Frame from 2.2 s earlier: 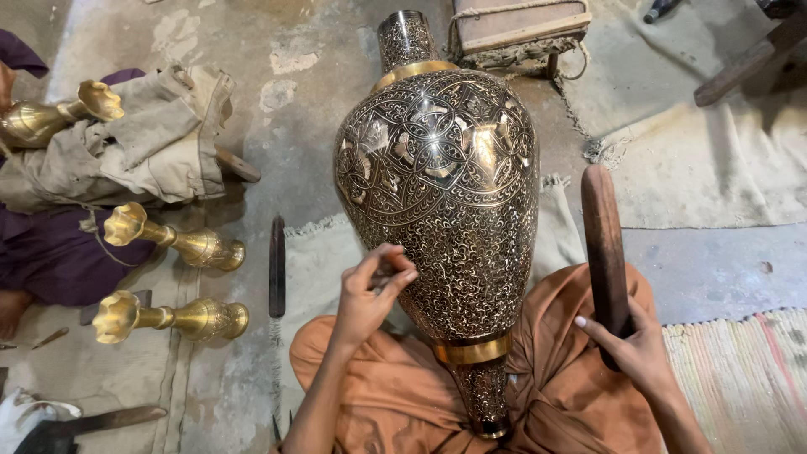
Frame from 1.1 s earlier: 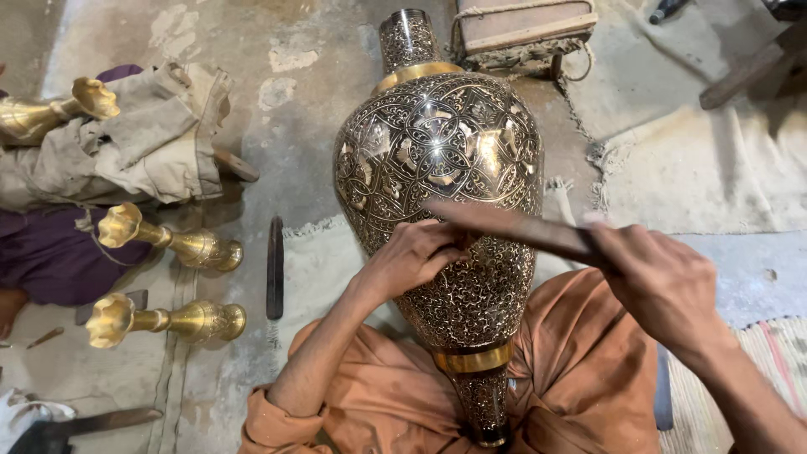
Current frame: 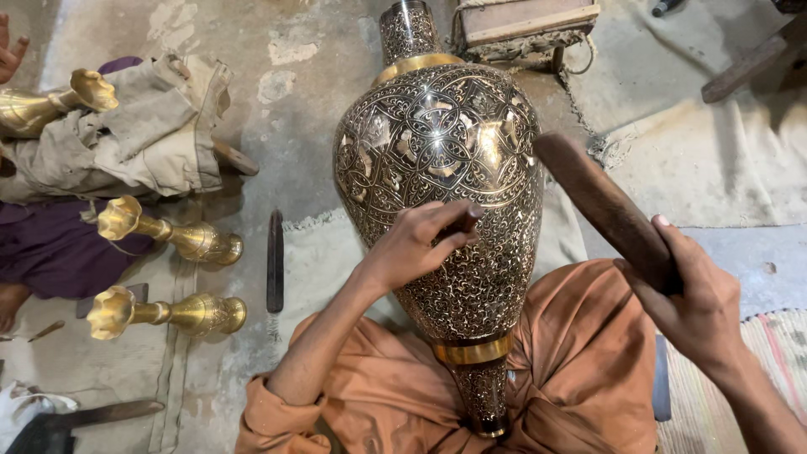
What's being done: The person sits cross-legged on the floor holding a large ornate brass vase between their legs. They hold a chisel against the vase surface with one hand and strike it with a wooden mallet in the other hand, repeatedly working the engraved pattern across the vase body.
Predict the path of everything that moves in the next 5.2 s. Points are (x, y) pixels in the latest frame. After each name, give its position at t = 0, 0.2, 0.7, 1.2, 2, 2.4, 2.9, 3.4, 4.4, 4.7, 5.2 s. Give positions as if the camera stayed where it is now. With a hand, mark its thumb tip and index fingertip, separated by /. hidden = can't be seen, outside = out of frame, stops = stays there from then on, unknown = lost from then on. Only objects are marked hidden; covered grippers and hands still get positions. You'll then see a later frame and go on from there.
long dark wooden mallet stick: (608, 211) (601, 213) (562, 215) (593, 223) (562, 211) (528, 201) (513, 221) (527, 207) (522, 186) (562, 152) (531, 202)
small engraving chisel: (468, 218) (469, 212) (478, 215) (441, 236) (459, 250) (459, 252) (457, 254) (458, 247) stops
left hand: (468, 235)/(478, 216) (477, 233)/(484, 196) (476, 234)/(490, 211) (468, 232)/(459, 226) (472, 236)/(466, 238) (470, 238)/(465, 236) (470, 235)/(465, 235) (474, 235)/(467, 235) (475, 237)/(470, 241) (478, 237)/(472, 236) (480, 242)/(473, 233)
right hand: (627, 271)/(663, 222) (630, 267)/(660, 220) (607, 257)/(614, 210) (649, 273)/(653, 218) (691, 236)/(668, 185) (626, 224)/(645, 158) (630, 203)/(561, 183) (614, 209)/(582, 164) (616, 238)/(609, 163) (616, 214)/(607, 166) (630, 191)/(614, 157)

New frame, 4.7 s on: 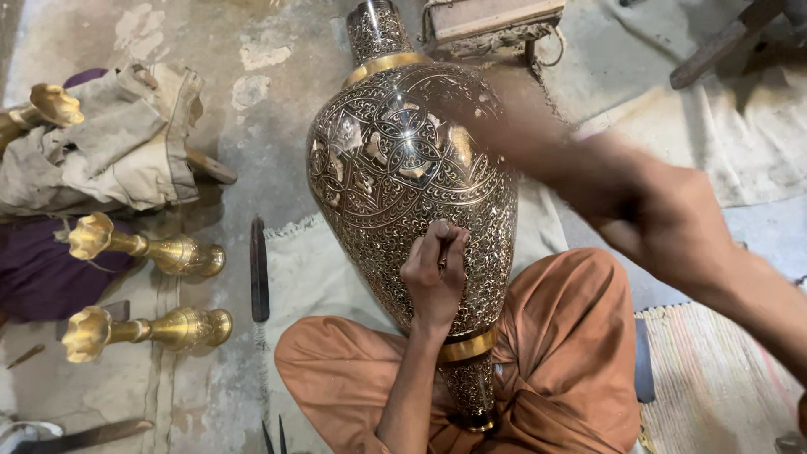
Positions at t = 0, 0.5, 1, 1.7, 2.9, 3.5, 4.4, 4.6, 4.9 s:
long dark wooden mallet stick: (536, 145) (509, 196) (505, 204) (541, 195) (532, 176) (526, 177) (609, 133) (644, 99) (633, 88)
small engraving chisel: (445, 246) (446, 244) (446, 244) (436, 227) (461, 209) (461, 205) (463, 201) stops
left hand: (460, 234)/(454, 232) (463, 238)/(455, 230) (463, 235)/(458, 228) (451, 230)/(447, 221) (465, 220)/(465, 207) (465, 217)/(466, 203) (468, 219)/(464, 188) stops
right hand: (591, 203)/(580, 157) (604, 180)/(586, 147) (597, 197)/(557, 167) (652, 205)/(620, 159) (614, 192)/(595, 142) (609, 187)/(592, 149) (587, 190)/(613, 152) (600, 168)/(641, 122) (582, 179)/(615, 146)

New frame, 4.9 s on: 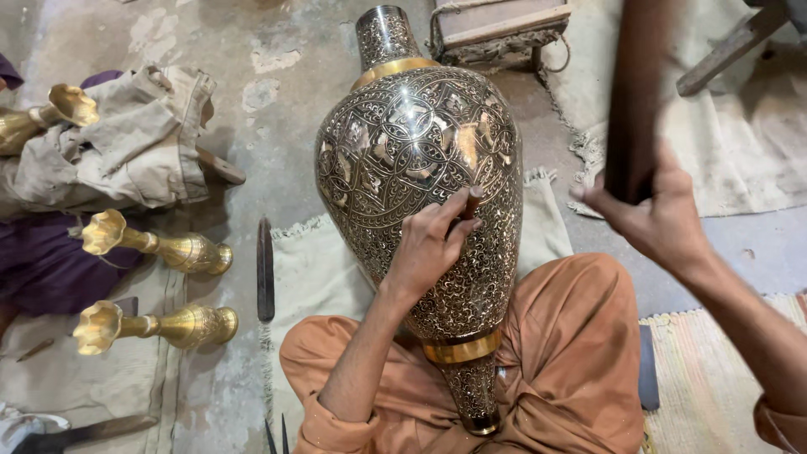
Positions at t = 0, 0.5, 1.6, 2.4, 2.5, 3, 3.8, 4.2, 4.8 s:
long dark wooden mallet stick: (639, 95) (602, 117) (540, 185) (578, 131) (573, 140) (530, 174) (552, 208) (669, 142) (687, 161)
small engraving chisel: (472, 202) (477, 203) (468, 196) (467, 196) (469, 196) (473, 196) (489, 201) stops
left hand: (473, 222)/(469, 186) (478, 223)/(481, 190) (479, 215)/(473, 178) (472, 215)/(467, 182) (474, 214)/(468, 180) (474, 213)/(476, 188) (484, 225)/(498, 198) (479, 222)/(493, 197) (481, 222)/(500, 191)
right hand: (587, 184)/(621, 152) (586, 208)/(617, 145) (603, 211)/(594, 175) (593, 189)/(629, 114) (587, 197)/(601, 133) (594, 204)/(583, 154) (576, 254)/(596, 213) (603, 216)/(647, 193) (595, 225)/(637, 188)

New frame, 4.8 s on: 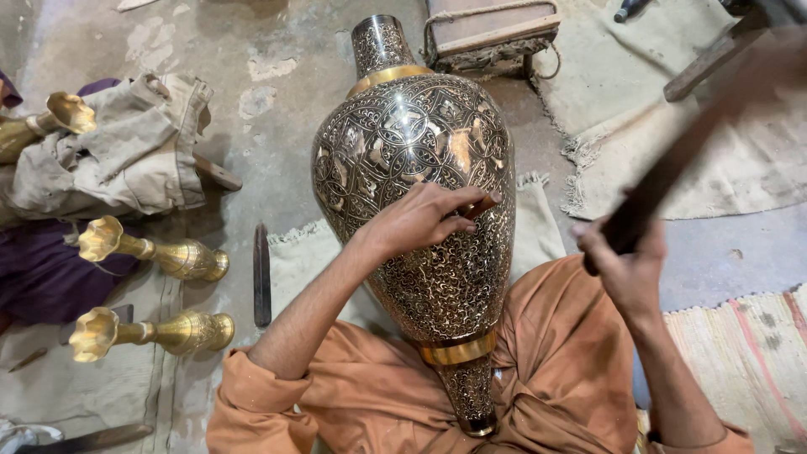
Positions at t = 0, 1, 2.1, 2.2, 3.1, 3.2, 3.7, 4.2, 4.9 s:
long dark wooden mallet stick: (675, 164) (539, 208) (689, 168) (610, 205) (553, 203) (630, 184) (546, 212) (576, 186) (471, 162)
small engraving chisel: (482, 206) (487, 208) (495, 210) (493, 210) (493, 207) (494, 206) (488, 210) (415, 234) (423, 242)
left hand: (476, 226)/(494, 195) (471, 230)/(496, 204) (481, 222)/(505, 204) (479, 224)/(510, 203) (477, 231)/(497, 203) (478, 228)/(505, 198) (472, 227)/(501, 200) (438, 220)/(430, 215) (438, 226)/(429, 223)
right hand: (588, 227)/(628, 190) (571, 238)/(589, 203) (598, 219)/(635, 192) (575, 232)/(614, 195) (596, 239)/(607, 208) (598, 226)/(640, 203) (585, 251)/(595, 217) (609, 238)/(635, 188) (596, 148)/(549, 110)

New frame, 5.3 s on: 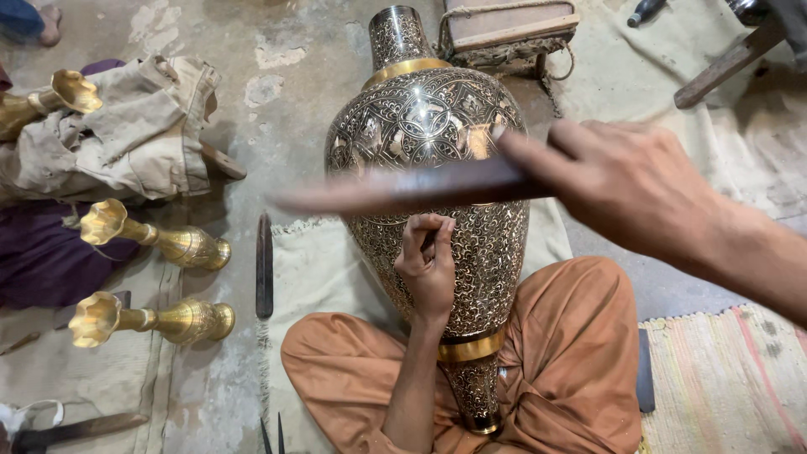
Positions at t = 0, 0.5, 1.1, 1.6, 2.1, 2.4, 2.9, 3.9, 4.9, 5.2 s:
long dark wooden mallet stick: (435, 187) (450, 169) (467, 178) (501, 67) (456, 181) (461, 173) (624, 165) (593, 181) (554, 156) (559, 171)
small engraving chisel: (429, 240) (428, 237) (428, 231) (429, 231) (429, 230) (431, 224) (298, 241) hidden hidden hidden
left hand: (447, 225)/(438, 219) (447, 224)/(435, 214) (449, 221)/(441, 212) (448, 224)/(437, 208) (449, 222)/(440, 206) (450, 225)/(437, 203) (305, 226)/(287, 220) (372, 223)/(397, 216) (344, 217)/(370, 203) (332, 216)/(358, 199)
right hand: (550, 167)/(503, 132) (558, 148)/(511, 109) (565, 144)/(509, 127) (530, 152)/(543, 90) (552, 164)/(517, 126) (553, 174)/(528, 126) (596, 237)/(624, 226) (562, 206)/(558, 195) (531, 165)/(523, 156) (528, 172)/(521, 172)

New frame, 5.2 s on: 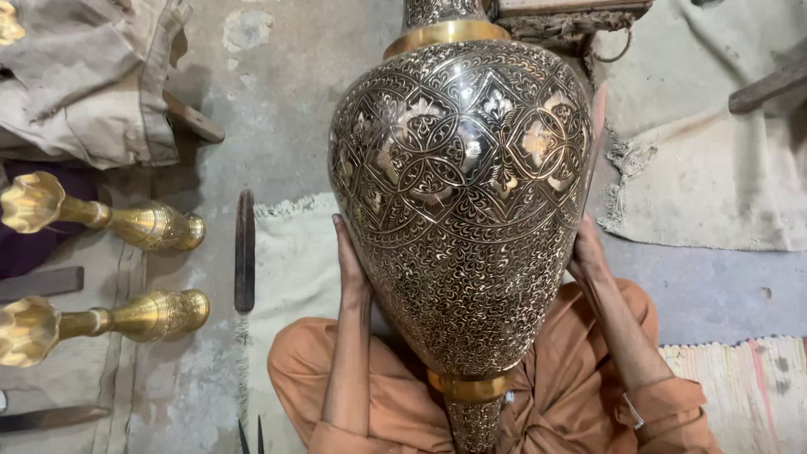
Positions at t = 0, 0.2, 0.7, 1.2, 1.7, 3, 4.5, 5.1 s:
long dark wooden mallet stick: (589, 170) (591, 165) (594, 208) (625, 260) (687, 244) (539, 331) (489, 359) (496, 360)
small engraving chisel: hidden hidden hidden (322, 301) (433, 323) hidden hidden hidden
left hand: (327, 199)/(356, 177) (327, 196)/(365, 175) (358, 201)/(382, 189) (323, 287)/(314, 280) (451, 322)/(432, 303) (461, 317)/(459, 304) (468, 322)/(473, 316) (468, 317)/(464, 307)
right hand: (553, 168)/(543, 165) (560, 167)/(547, 155) (569, 202)/(556, 191) (592, 284)/(591, 268) (639, 336)/(651, 302) (603, 308)/(529, 301) (587, 336)/(555, 301) (578, 335)/(548, 307)

